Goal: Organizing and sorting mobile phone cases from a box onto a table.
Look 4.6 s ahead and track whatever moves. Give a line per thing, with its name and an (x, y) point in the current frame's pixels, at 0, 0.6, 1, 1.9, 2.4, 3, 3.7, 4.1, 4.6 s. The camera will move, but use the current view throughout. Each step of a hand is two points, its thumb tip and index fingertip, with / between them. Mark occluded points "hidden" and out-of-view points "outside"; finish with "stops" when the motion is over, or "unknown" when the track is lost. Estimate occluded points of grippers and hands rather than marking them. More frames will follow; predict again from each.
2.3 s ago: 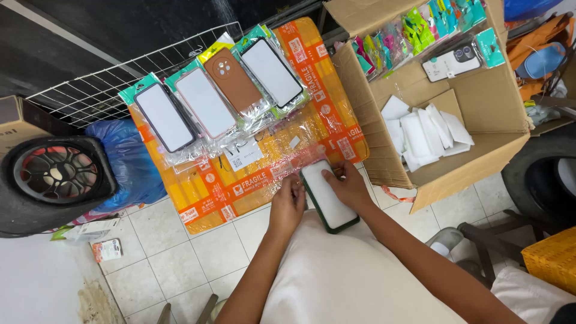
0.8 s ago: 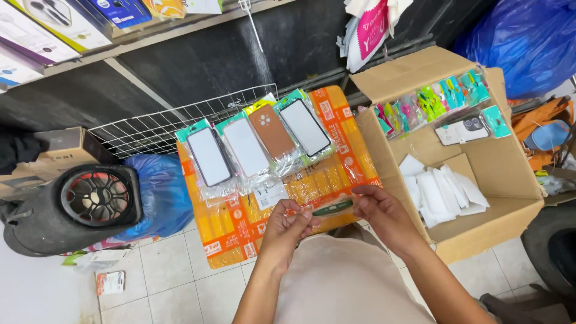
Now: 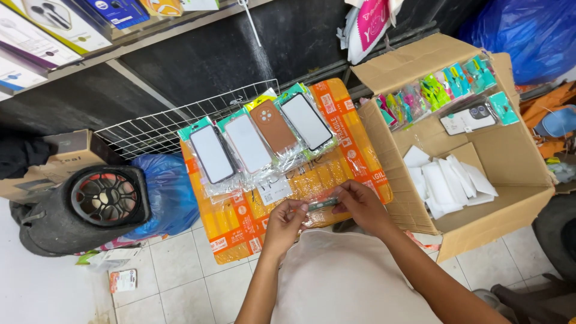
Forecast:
dark green phone case: (321, 204) (323, 209) (321, 206) (405, 160) (492, 154) (456, 110) (453, 113) (460, 117) (460, 117)
clear sleeve with pink header: (321, 204) (323, 206) (319, 201) (410, 149) (507, 153) (465, 109) (462, 112) (468, 115) (468, 115)
white foam insert: hidden hidden hidden hidden hidden hidden hidden (446, 163) (460, 149)
left hand: (306, 206)/(307, 205) (307, 219)/(306, 222) (307, 232)/(305, 235) (382, 190)/(381, 181) (439, 193)/(441, 170) (331, 229)/(326, 221) (336, 223)/(332, 217) (335, 222)/(332, 217) (331, 223)/(329, 221)
right hand: (339, 191)/(333, 197) (345, 207)/(345, 209) (344, 220)/(346, 228) (411, 190)/(402, 186) (490, 163)/(498, 159) (462, 118)/(466, 121) (459, 118)/(458, 124) (455, 164)/(460, 146) (468, 145)/(467, 141)

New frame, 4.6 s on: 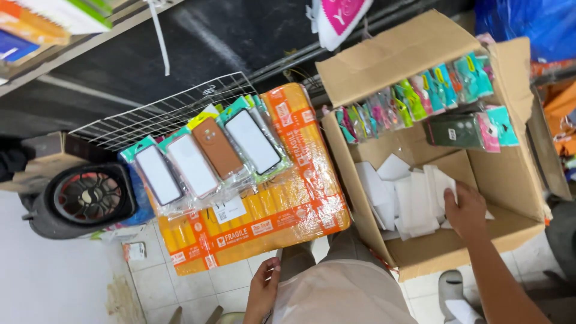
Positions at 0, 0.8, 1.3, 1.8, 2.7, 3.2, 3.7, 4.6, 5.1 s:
black-rimmed phone case: (252, 141) (252, 141) (257, 149) (255, 148) (299, 202) (291, 207) (314, 197) (308, 191) (318, 205)
clear sleeve with teal header: (248, 135) (248, 135) (254, 144) (252, 143) (295, 196) (287, 203) (288, 198) (274, 181) (272, 173)
stack of packaged phone cases: (257, 145) (257, 145) (255, 154) (248, 155) (278, 210) (255, 228) (255, 249) stops
white foam insert: (444, 187) (475, 207) stops
right hand: (449, 191)/(451, 184) (250, 130)/(268, 116) (240, 139)/(255, 139) (240, 138)/(260, 131) (294, 191)/(306, 182) (283, 209)/(297, 190) (312, 197)/(319, 188) (303, 188)/(306, 182) (315, 197)/(311, 187)

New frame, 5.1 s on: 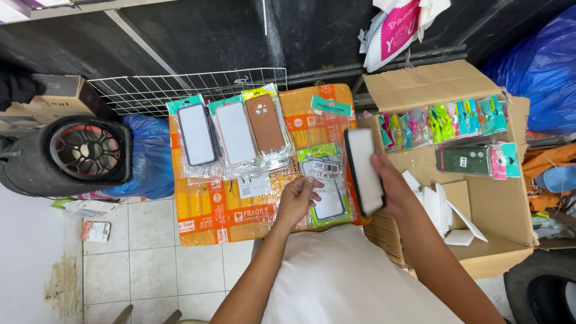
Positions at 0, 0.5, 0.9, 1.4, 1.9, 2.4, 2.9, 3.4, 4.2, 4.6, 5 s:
black-rimmed phone case: (364, 171) (353, 212) (351, 209) (345, 209) (347, 215) (345, 179) (337, 181) (314, 180) (308, 208) (313, 211) (333, 215)
clear sleeve with teal header: (325, 140) (321, 145) (311, 153) (313, 161) (326, 171) (340, 173) (337, 181) (312, 178) (307, 202) (311, 204) (334, 205)
left hand: (313, 180)/(321, 186) (317, 176)/(325, 184) (316, 193)/(322, 194) (325, 207)/(331, 208) (330, 218)/(331, 222) (328, 203)/(334, 213) (314, 198)/(321, 197) (306, 191)/(306, 192) (295, 222)/(292, 224) (290, 242)/(282, 241) (309, 253)/(309, 236)
right hand: (374, 156)/(366, 151) (349, 197)/(349, 196) (350, 191)/(349, 184) (356, 188)/(346, 193) (365, 203)/(358, 207) (381, 193)/(372, 199) (377, 180)/(366, 183) (348, 183)/(344, 181) (331, 220)/(333, 226) (334, 245)/(335, 254) (356, 260)/(352, 258)

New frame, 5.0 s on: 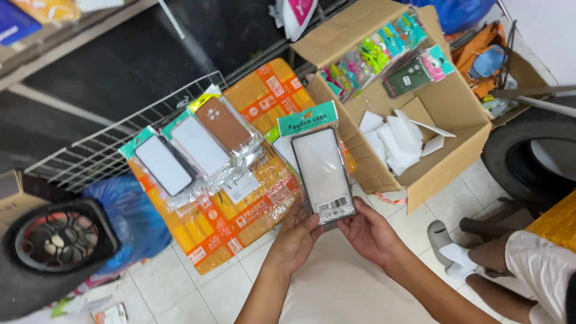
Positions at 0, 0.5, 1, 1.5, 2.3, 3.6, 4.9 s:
black-rimmed phone case: (322, 174) (407, 129) (404, 78) (392, 80) (400, 75) stops
clear sleeve with teal header: (320, 165) (422, 125) (411, 75) (400, 76) (406, 72) stops
blue phone case: (285, 151) (285, 151) (285, 151) (285, 151) (285, 151) (295, 155) (316, 107)
lime green CASE sleeve: (283, 148) (283, 148) (283, 148) (283, 148) (283, 148) (292, 150) (301, 119)
white foam insert: (432, 129) (432, 129) (432, 129) (432, 129) (426, 105) (424, 125) (424, 125)
left hand: (316, 215)/(310, 201) (384, 171)/(391, 142) (311, 196)/(304, 185) (312, 199)/(305, 191) (302, 173)/(297, 171) (301, 168)/(282, 160) (301, 168)/(305, 165)
right hand: (359, 200)/(355, 200) (409, 138)/(405, 135) (409, 84)/(409, 88) (396, 82)/(394, 86) (422, 112)/(425, 109) (311, 152)/(312, 142) (318, 115)/(320, 113)

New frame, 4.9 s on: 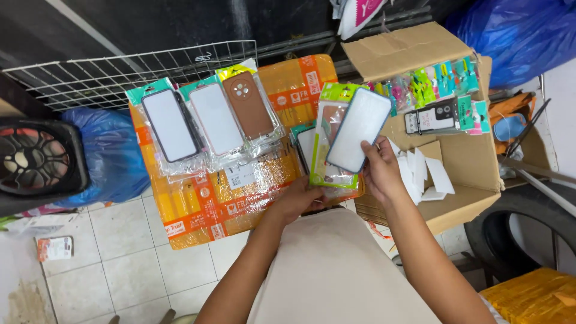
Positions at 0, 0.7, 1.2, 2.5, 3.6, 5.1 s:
blue phone case: (359, 130) (347, 205) (338, 202) (340, 191) (334, 169) (375, 152)
lime green CASE sleeve: (337, 135) (317, 135) (310, 141) (325, 152) (332, 169) (374, 145)
left hand: (325, 188)/(328, 185) (314, 168)/(323, 176) (306, 179)/(313, 180) (328, 197)/(332, 200) (325, 175)/(316, 161) (363, 187)/(363, 179)
right hand: (364, 142)/(365, 141) (359, 198)/(350, 195) (355, 194)/(349, 192) (364, 186)/(356, 194) (364, 164)/(354, 165) (413, 185)/(395, 175)

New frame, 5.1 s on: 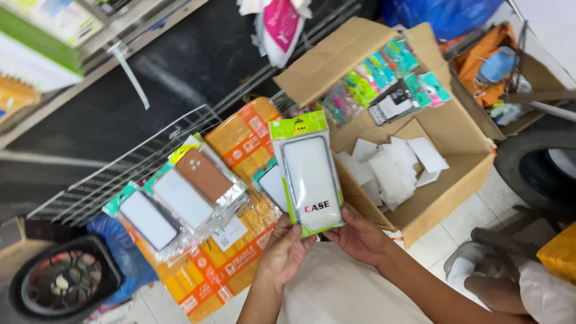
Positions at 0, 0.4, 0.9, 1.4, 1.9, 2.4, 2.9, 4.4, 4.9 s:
blue phone case: (311, 180) (385, 168) (396, 105) (378, 98) (382, 101) stops
lime green CASE sleeve: (308, 174) (394, 164) (402, 102) (385, 95) stops
clear dark-edged phone case: (275, 187) (275, 187) (275, 187) (275, 187) (275, 187) (275, 187) (273, 191) (284, 155) (272, 148)
clear sleeve with teal header: (271, 183) (271, 183) (271, 183) (271, 183) (271, 183) (271, 183) (271, 187) (274, 164) (255, 160)
white foam insert: hidden hidden hidden hidden (395, 132) (413, 113) (282, 189) (270, 163) (258, 157)
left hand: (298, 227)/(297, 219) (365, 214)/(364, 202) (284, 241)/(280, 232) (285, 247)/(281, 240) (283, 232)/(281, 227) (283, 214)/(276, 208) (289, 214)/(272, 205) (276, 220)/(280, 207) (264, 219)/(253, 216)
right hand: (344, 206)/(328, 200) (380, 187)/(381, 175) (394, 117)/(397, 114) (381, 105)/(385, 108) (391, 142)/(405, 129) (414, 135)/(417, 129) (295, 201)/(292, 182) (281, 165)/(284, 161) (267, 161)/(272, 155)

